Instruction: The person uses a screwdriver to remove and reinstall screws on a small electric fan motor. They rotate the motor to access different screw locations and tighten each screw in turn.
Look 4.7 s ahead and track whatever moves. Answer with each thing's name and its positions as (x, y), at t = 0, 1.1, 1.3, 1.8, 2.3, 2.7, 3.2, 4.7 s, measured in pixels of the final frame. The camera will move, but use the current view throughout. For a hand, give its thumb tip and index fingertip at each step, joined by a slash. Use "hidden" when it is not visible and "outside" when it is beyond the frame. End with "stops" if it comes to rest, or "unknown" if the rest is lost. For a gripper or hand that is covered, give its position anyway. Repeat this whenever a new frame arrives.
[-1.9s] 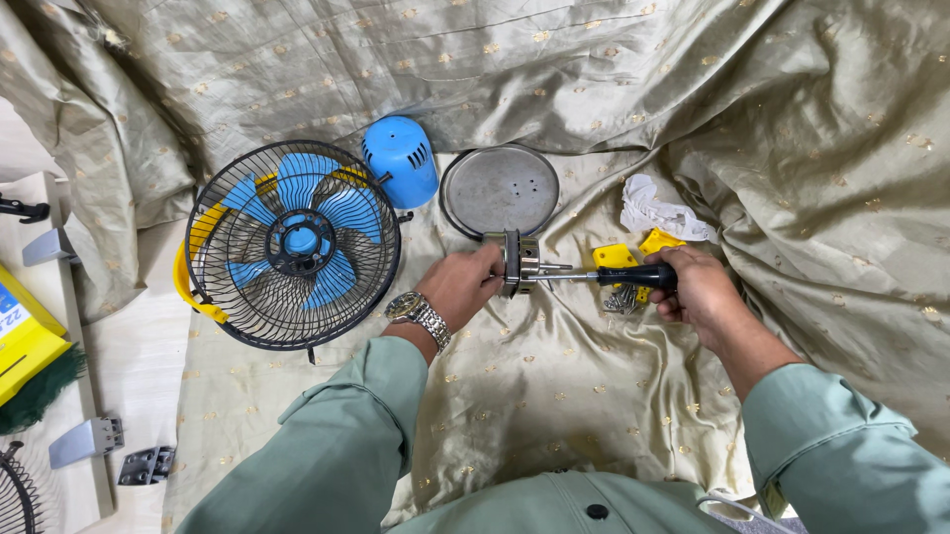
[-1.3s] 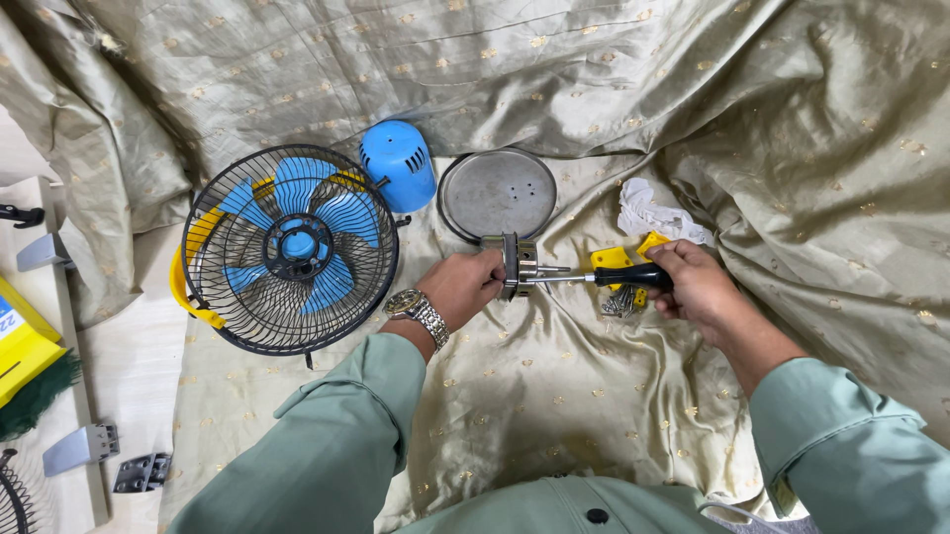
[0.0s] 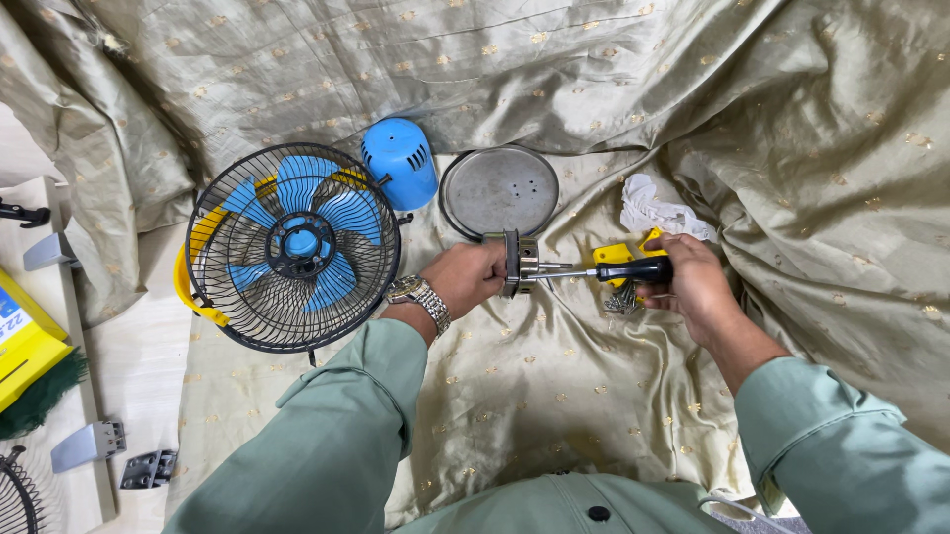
right hand: (669, 237)/(648, 248) (666, 243)/(647, 248) (669, 254)/(657, 235) (678, 251)/(649, 231) (683, 248)/(650, 252) (670, 238)/(646, 244) (664, 253)/(649, 243) (671, 268)/(660, 251)

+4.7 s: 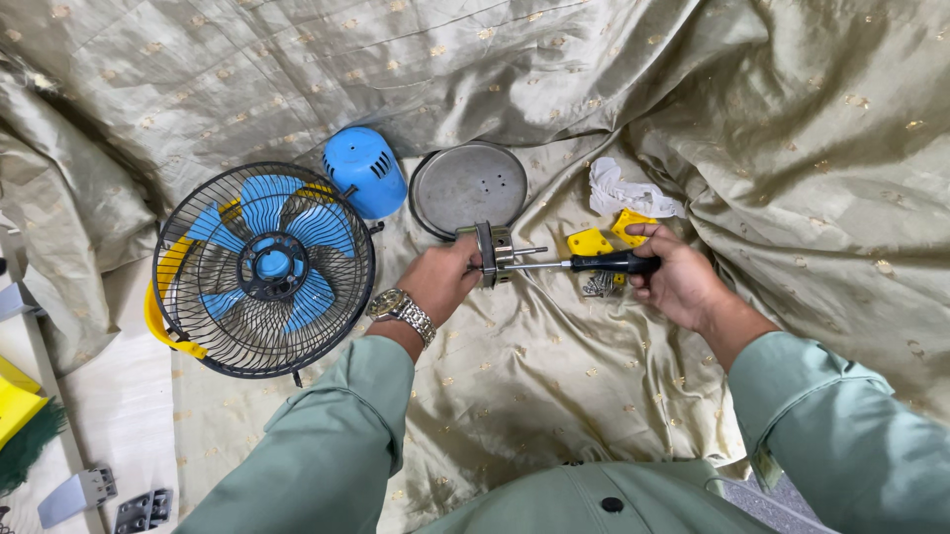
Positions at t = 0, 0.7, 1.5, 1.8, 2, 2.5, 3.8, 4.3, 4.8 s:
right hand: (640, 249)/(629, 233) (630, 244)/(624, 241) (630, 241)/(608, 247) (630, 240)/(621, 233) (640, 233)/(616, 249) (629, 227)/(615, 246) (639, 232)/(622, 220) (639, 252)/(624, 232) (650, 235)/(623, 228)

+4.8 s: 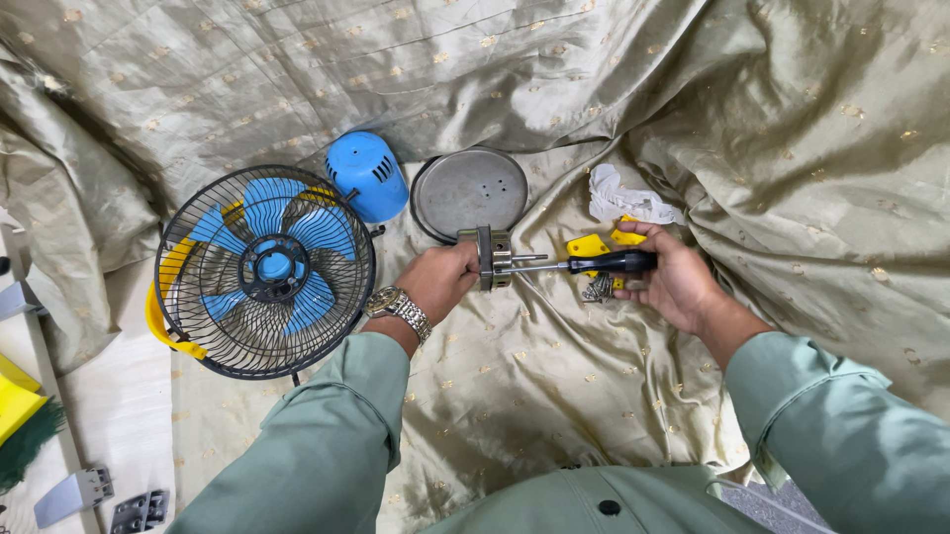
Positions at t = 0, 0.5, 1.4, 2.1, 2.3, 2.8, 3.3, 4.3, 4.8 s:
black-handled screwdriver: (582, 264) (581, 264) (580, 265) (574, 275) (571, 273) (569, 268) (568, 268) (577, 281) (577, 285)
left hand: (473, 274)/(475, 266) (476, 275)/(473, 263) (473, 278)/(477, 236) (469, 279)/(472, 235) (464, 279)/(465, 234) (462, 278)/(465, 233) (461, 278)/(466, 232) (472, 282)/(475, 234) (474, 281)/(477, 233)
right hand: (649, 242)/(623, 234) (635, 240)/(617, 241) (623, 250)/(612, 238) (628, 250)/(608, 259) (631, 260)/(613, 242) (631, 252)/(612, 236) (630, 250)/(611, 238) (624, 262)/(603, 270) (625, 270)/(605, 276)

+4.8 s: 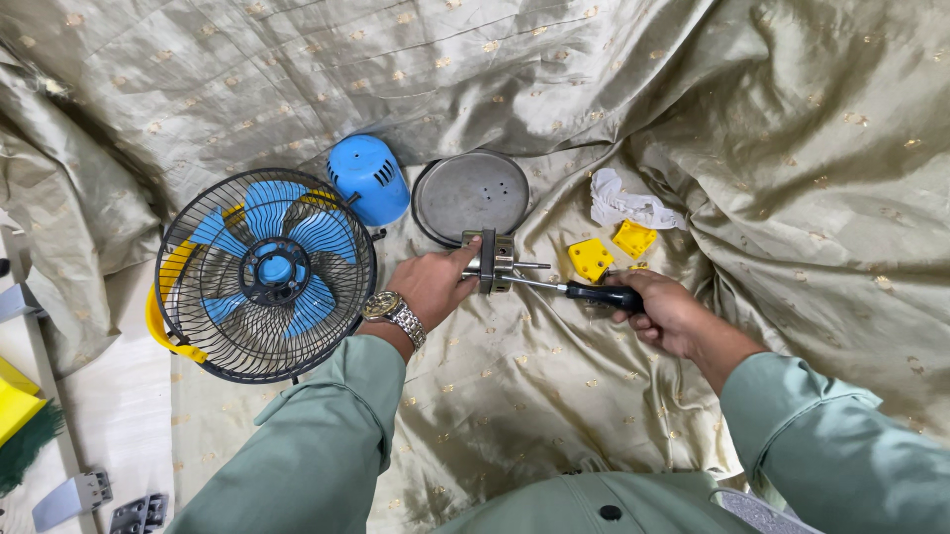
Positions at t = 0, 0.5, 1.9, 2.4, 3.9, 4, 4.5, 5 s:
right hand: (626, 276)/(606, 281) (623, 262)/(610, 266) (620, 272)/(618, 246) (622, 277)/(615, 249) (635, 264)/(617, 254) (630, 271)/(614, 245) (634, 275)/(618, 261) (623, 271)/(608, 272)

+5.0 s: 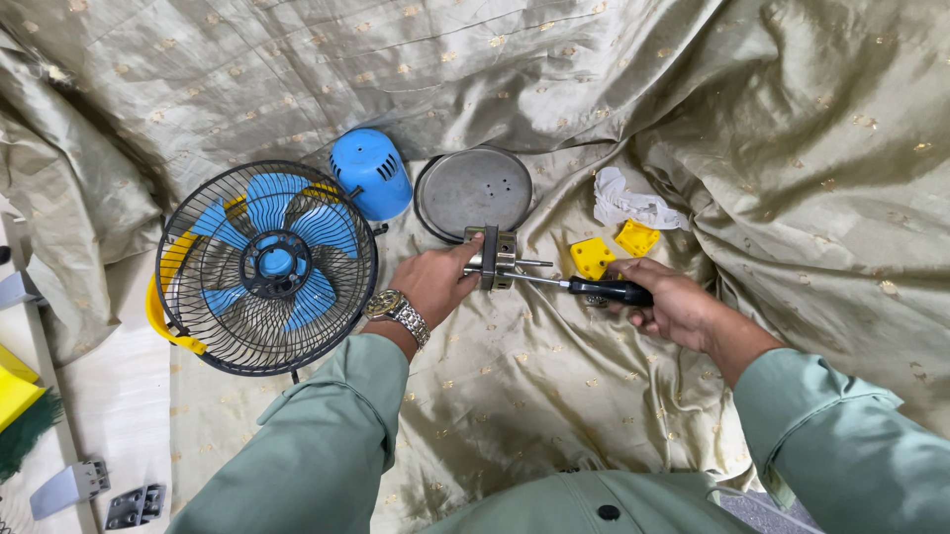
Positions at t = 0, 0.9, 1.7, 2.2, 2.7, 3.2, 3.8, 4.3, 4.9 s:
black-handled screwdriver: (580, 286) (582, 289) (639, 267) (627, 252) (642, 243) stops
metal fan motor: (490, 258) (491, 259) (491, 262) (491, 262) (493, 258) (508, 270) (501, 299) (506, 287) (503, 286)
left hand: (476, 281)/(481, 235) (476, 282)/(482, 234) (466, 445)/(463, 379) (479, 334)/(469, 286) (503, 284)/(472, 235) (517, 311)/(498, 242) (511, 344)/(488, 259) (516, 325)/(503, 254) (514, 313)/(498, 255)
right hand: (626, 270)/(610, 270) (618, 290)/(609, 293) (676, 284)/(665, 273) (652, 274)/(651, 250) (634, 283)/(631, 256) (619, 295)/(622, 282) (616, 303)/(609, 290) (614, 303)/(615, 292) (640, 268)/(631, 258)

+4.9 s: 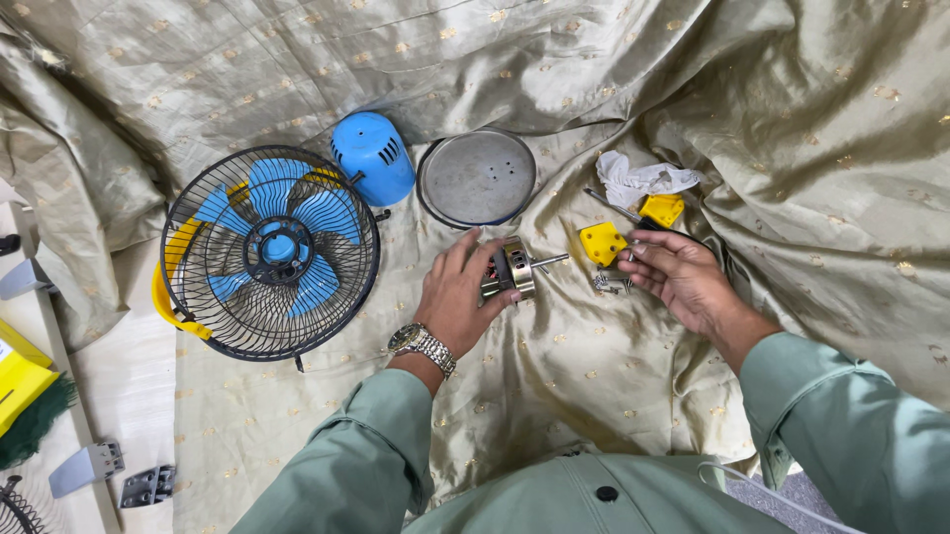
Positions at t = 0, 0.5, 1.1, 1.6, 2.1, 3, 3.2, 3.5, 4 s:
long metal screw: hidden hidden hidden (532, 262) (513, 254) (524, 272) (524, 283) stops
left hand: (516, 298)/(501, 238) (520, 306)/(499, 238) (507, 297)/(492, 246) (533, 270)/(529, 274) (494, 258)/(500, 257) (490, 286)/(475, 283) (502, 300)/(486, 296) stops
right hand: (647, 252)/(638, 241) (605, 288)/(601, 275) (599, 278)/(596, 270) (536, 267)/(528, 264) (538, 262)/(506, 250) (533, 266)/(534, 268) (532, 276)/(533, 278) (538, 288)/(528, 280) (551, 293)/(531, 283)

